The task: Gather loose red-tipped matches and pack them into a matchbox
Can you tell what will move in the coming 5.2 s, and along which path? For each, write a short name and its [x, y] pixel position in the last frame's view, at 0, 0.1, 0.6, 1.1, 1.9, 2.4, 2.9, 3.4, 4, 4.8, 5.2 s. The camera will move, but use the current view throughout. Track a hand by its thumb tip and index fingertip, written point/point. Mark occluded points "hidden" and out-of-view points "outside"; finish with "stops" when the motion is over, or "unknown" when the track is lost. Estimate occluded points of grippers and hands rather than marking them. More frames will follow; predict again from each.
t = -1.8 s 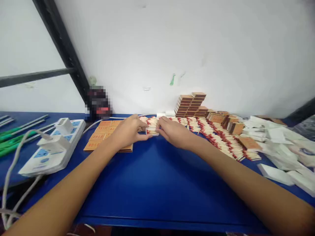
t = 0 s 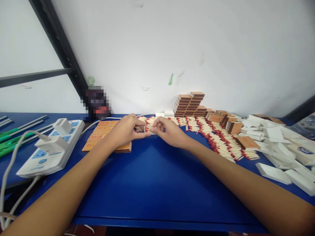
white matchbox tray with matches: [150, 130] [149, 129] [142, 122] [141, 122] [146, 128] [151, 130] [150, 129] [147, 126] [143, 122] stops
left hand: [150, 134]/[148, 130] [149, 133]/[147, 129] [139, 125]/[137, 121] [139, 125]/[137, 122] [144, 132]/[140, 129] [150, 135]/[146, 131] [149, 134]/[145, 130] [144, 131]/[140, 127] [142, 126]/[137, 125] [144, 129]/[138, 127] [143, 129]/[138, 127]
right hand: [150, 129]/[154, 129] [151, 127]/[155, 128] [154, 128]/[154, 129] [153, 129]/[153, 131] [167, 121]/[167, 122] [153, 128]/[154, 129] [154, 128]/[153, 130] [158, 122]/[157, 124] [161, 127]/[162, 128] [162, 126]/[162, 129] [165, 129]/[166, 131]

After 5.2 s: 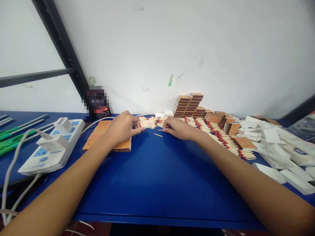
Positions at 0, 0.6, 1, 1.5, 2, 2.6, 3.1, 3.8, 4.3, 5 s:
white matchbox tray with matches: [144, 124] [146, 124] [148, 129] [147, 125] [142, 122] [144, 124] [149, 131] [144, 123] stops
left hand: [143, 128]/[137, 127] [144, 129]/[138, 128] [147, 133]/[141, 129] [145, 128]/[140, 126] [141, 125]/[137, 124] [142, 127]/[138, 125] [148, 135]/[144, 130] [144, 127]/[139, 125] [142, 126]/[138, 124] [142, 127]/[137, 126]
right hand: [164, 129]/[165, 131] [159, 135]/[160, 137] [157, 127]/[157, 128] [157, 122]/[156, 125] [154, 129]/[153, 130] [158, 132]/[158, 133] [156, 126]/[156, 126] [158, 129]/[158, 128] [153, 129]/[151, 129] [160, 125]/[160, 127]

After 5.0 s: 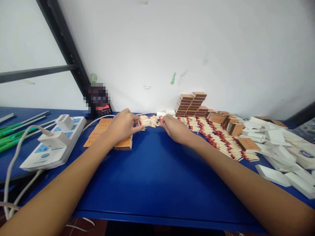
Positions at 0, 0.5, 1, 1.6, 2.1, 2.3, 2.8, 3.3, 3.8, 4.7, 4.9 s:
white matchbox tray with matches: [145, 122] [147, 123] [138, 116] [147, 120] [147, 120] [149, 122] [153, 138] [157, 141] stops
red-tipped match: hidden hidden hidden [142, 144] [144, 149] [162, 141] [165, 138] hidden hidden hidden hidden
small bunch of red-tipped matches: hidden hidden [142, 127] [160, 131] [164, 131] stops
left hand: [143, 126]/[138, 124] [146, 127]/[142, 123] [138, 119]/[133, 118] [145, 124]/[141, 123] [145, 124]/[140, 124] [148, 126]/[142, 124] [152, 140]/[150, 136] [158, 145]/[155, 142] stops
right hand: [161, 124]/[162, 126] [155, 120]/[154, 122] [138, 128]/[142, 126] [161, 132]/[165, 132] [147, 146]/[148, 147] [165, 139]/[165, 142] [168, 137]/[169, 139] [160, 141]/[161, 142] [164, 140]/[166, 142] [161, 139]/[163, 142] [165, 134]/[166, 135]

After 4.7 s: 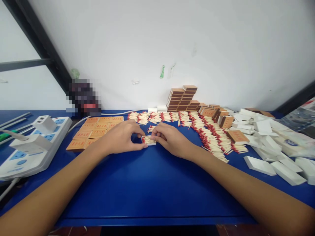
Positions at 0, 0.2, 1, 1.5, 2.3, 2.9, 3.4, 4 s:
right hand: [152, 137]/[154, 139] [155, 132]/[156, 132] [160, 129]/[161, 131] [156, 134]/[159, 136] [151, 139]/[152, 139] [153, 136]/[152, 137] [154, 137]/[155, 139] [153, 138]/[155, 140]

